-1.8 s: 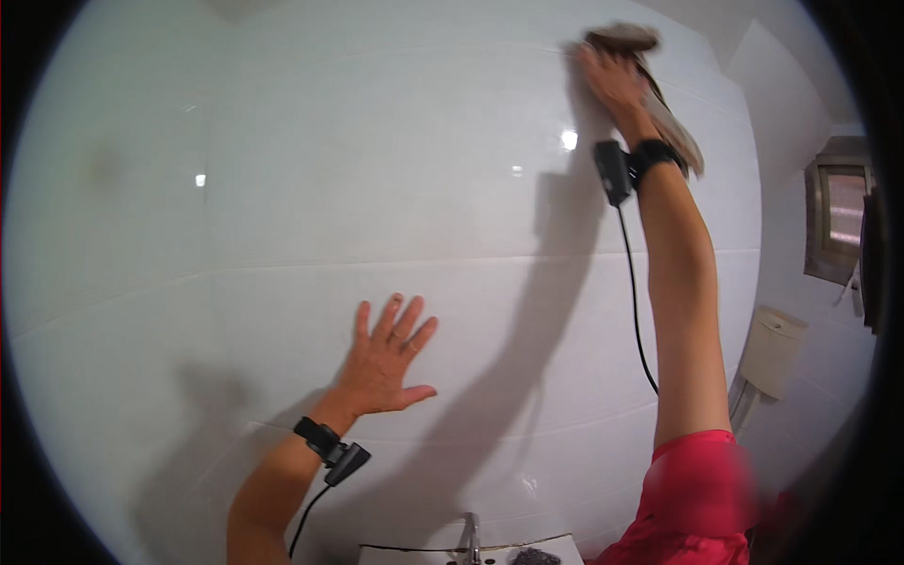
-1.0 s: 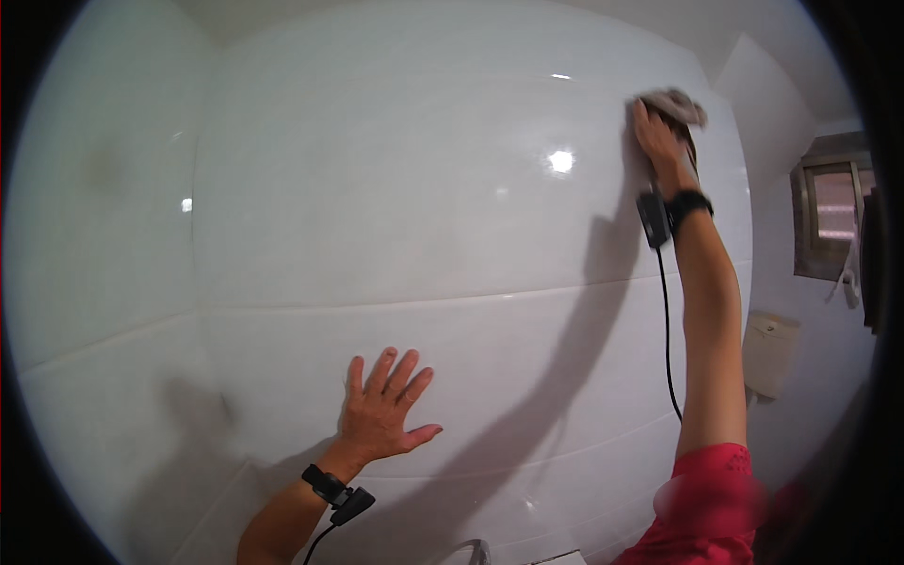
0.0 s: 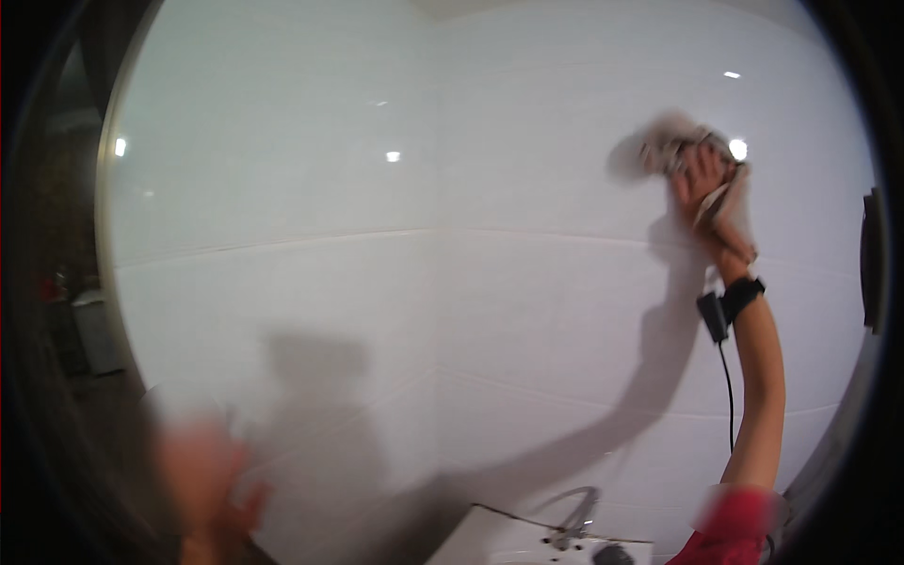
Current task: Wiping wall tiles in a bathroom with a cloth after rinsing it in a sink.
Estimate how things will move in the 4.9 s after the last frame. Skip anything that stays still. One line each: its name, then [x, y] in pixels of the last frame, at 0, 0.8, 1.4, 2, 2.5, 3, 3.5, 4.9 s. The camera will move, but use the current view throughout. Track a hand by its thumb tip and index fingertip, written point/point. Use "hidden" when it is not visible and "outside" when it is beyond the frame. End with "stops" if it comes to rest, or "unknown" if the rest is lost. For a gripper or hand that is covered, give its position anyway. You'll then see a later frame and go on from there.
beige cleaning cloth: [698, 158] [644, 172] [596, 111] [480, 295] [456, 430] outside [517, 406] [537, 499]
left hand: [270, 486]/[244, 449] [206, 494]/[132, 423] outside outside/[345, 564] outside/[319, 542] outside outside/[407, 550] [180, 525]/[169, 511]
right hand: [687, 174]/[691, 145] [588, 141]/[602, 115] [568, 88]/[560, 79] [351, 395]/[333, 323] [356, 397]/[346, 347] outside [524, 413]/[526, 400] [542, 497]/[537, 492]

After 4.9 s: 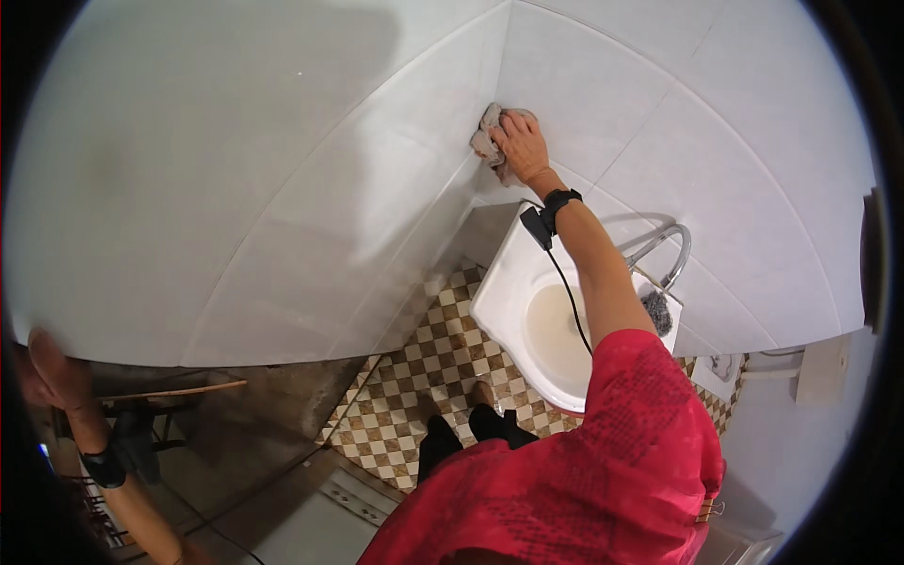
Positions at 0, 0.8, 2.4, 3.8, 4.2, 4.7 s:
beige cleaning cloth: [494, 138] [474, 219] hidden [420, 194] [377, 240] [278, 171]
right hand: [503, 138]/[495, 126] [458, 237]/[460, 225] [235, 217]/[192, 207] [431, 153]/[469, 130] [357, 291]/[350, 218] [232, 270]/[219, 182]

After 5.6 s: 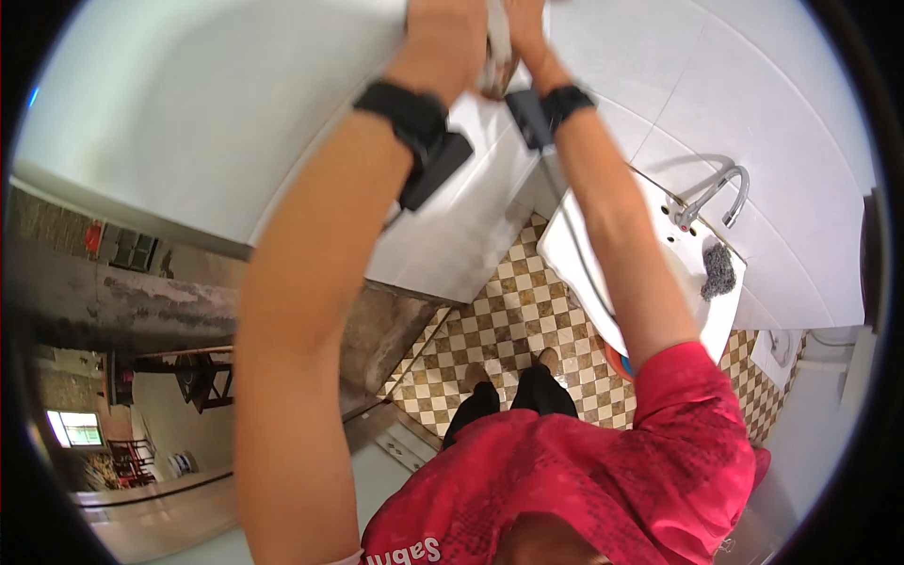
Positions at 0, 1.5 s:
beige cleaning cloth: [496, 49] [509, 205]
left hand: [473, 12]/outside [379, 263]/[388, 247]
right hand: outside [517, 197]/[514, 190]

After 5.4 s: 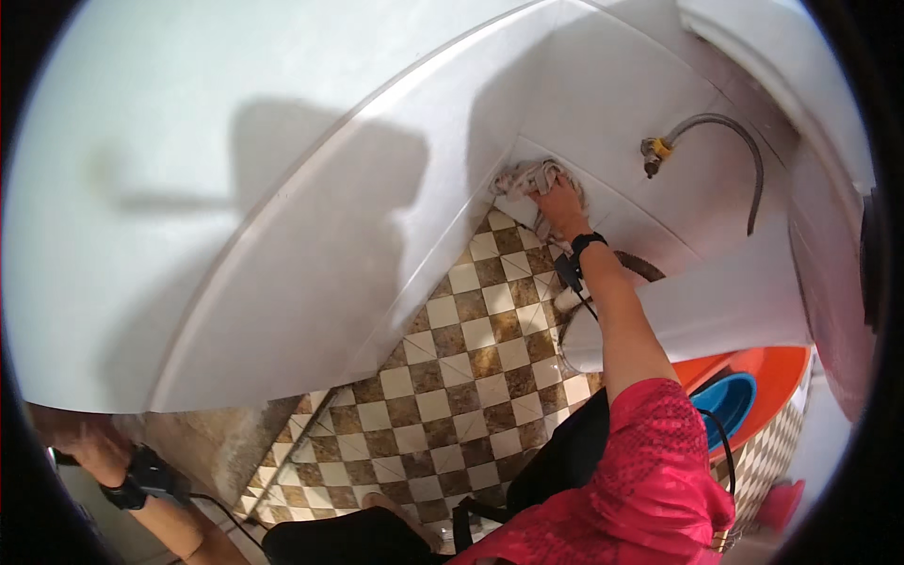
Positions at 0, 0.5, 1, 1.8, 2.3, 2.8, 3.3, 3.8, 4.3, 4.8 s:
beige cleaning cloth: [534, 184] [578, 227] [580, 150] [632, 218] [587, 108] [596, 245] [697, 419] [784, 415] [770, 444] [734, 507]
large orange plastic basin: [746, 384] [746, 384] [746, 384] [746, 384] [746, 384] [746, 384] [746, 384] [746, 384] [746, 384] [748, 430]
small blue plastic basin: [722, 408] [722, 408] [722, 408] [722, 408] [722, 408] [722, 408] [722, 408] [722, 408] [722, 408] [720, 448]
right hand: [545, 207]/[529, 195] [591, 237]/[591, 236] [608, 182]/[604, 181] [636, 223]/[630, 221] [600, 125]/[591, 111] [608, 235]/[590, 218] [753, 394]/[768, 357] [813, 427]/[815, 409] [793, 465]/[800, 452] [751, 519]/[758, 511]

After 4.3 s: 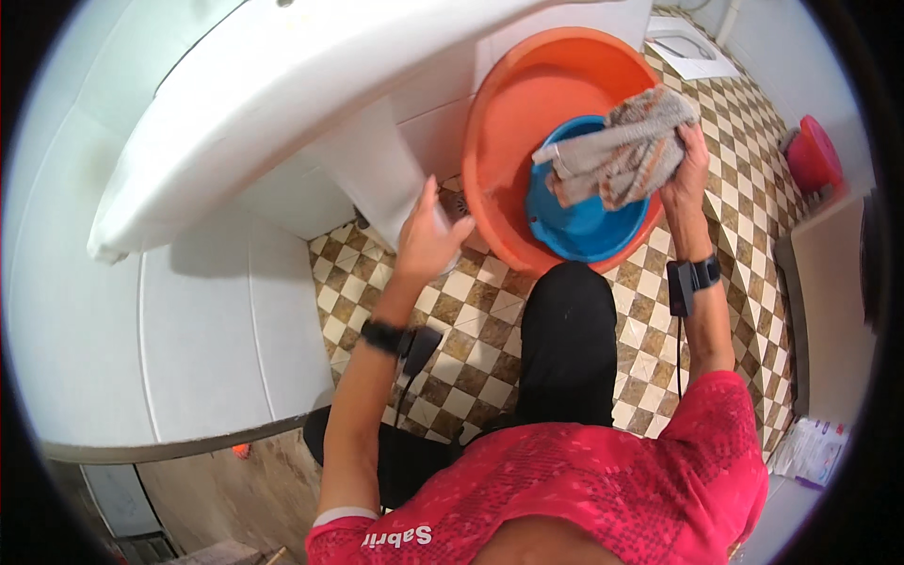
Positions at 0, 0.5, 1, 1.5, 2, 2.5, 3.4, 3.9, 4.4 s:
beige cleaning cloth: [624, 148] [705, 220] [670, 175] [612, 179] [582, 177] [499, 137] hidden hidden hidden
large orange plastic basin: [558, 148] [555, 179] [476, 321] [353, 428] [324, 421] [310, 442] [357, 375] stops
small blue plastic basin: [586, 195] [569, 215] [484, 356] [391, 421] [374, 417] [358, 426] [358, 360] stops
left hand: [462, 227]/[428, 184] [478, 227]/[464, 190] [374, 412]/[372, 362] [256, 562]/[225, 529] [225, 562]/[193, 538] outside [256, 522]/[154, 554] unknown
right hand: [683, 125]/[677, 107] [740, 206]/[741, 191] [705, 154]/[701, 140] [641, 147]/[638, 133] [602, 146]/[598, 137] [509, 101]/[508, 84] [566, 122]/[563, 108] [556, 114]/[552, 102] [558, 60]/[551, 47]

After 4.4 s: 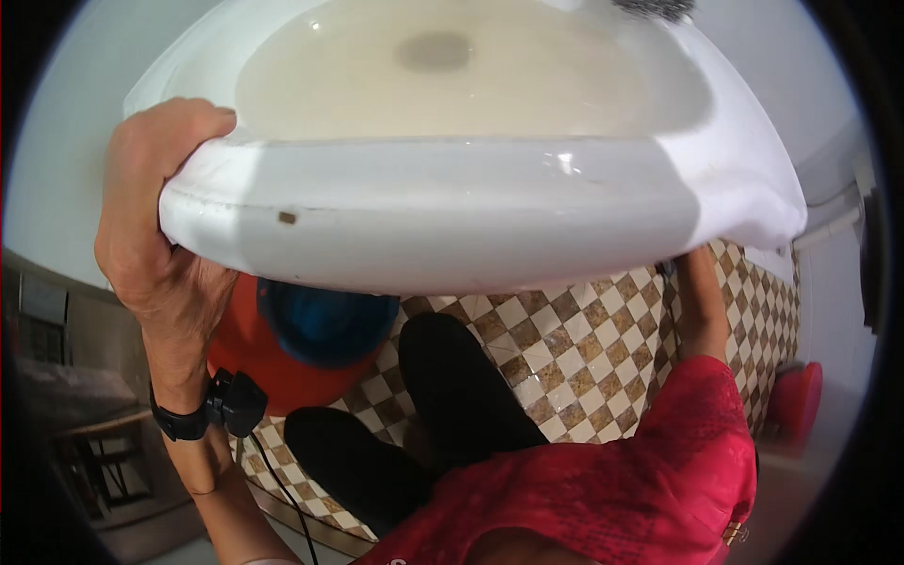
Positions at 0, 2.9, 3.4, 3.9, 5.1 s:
beige cleaning cloth: hidden [499, 197] [607, 225] [531, 175] [632, 221]
right hand: [623, 165]/[626, 150] [502, 198]/[494, 191] [609, 226]/[603, 217] [554, 188]/[550, 184] [632, 230]/[649, 221]

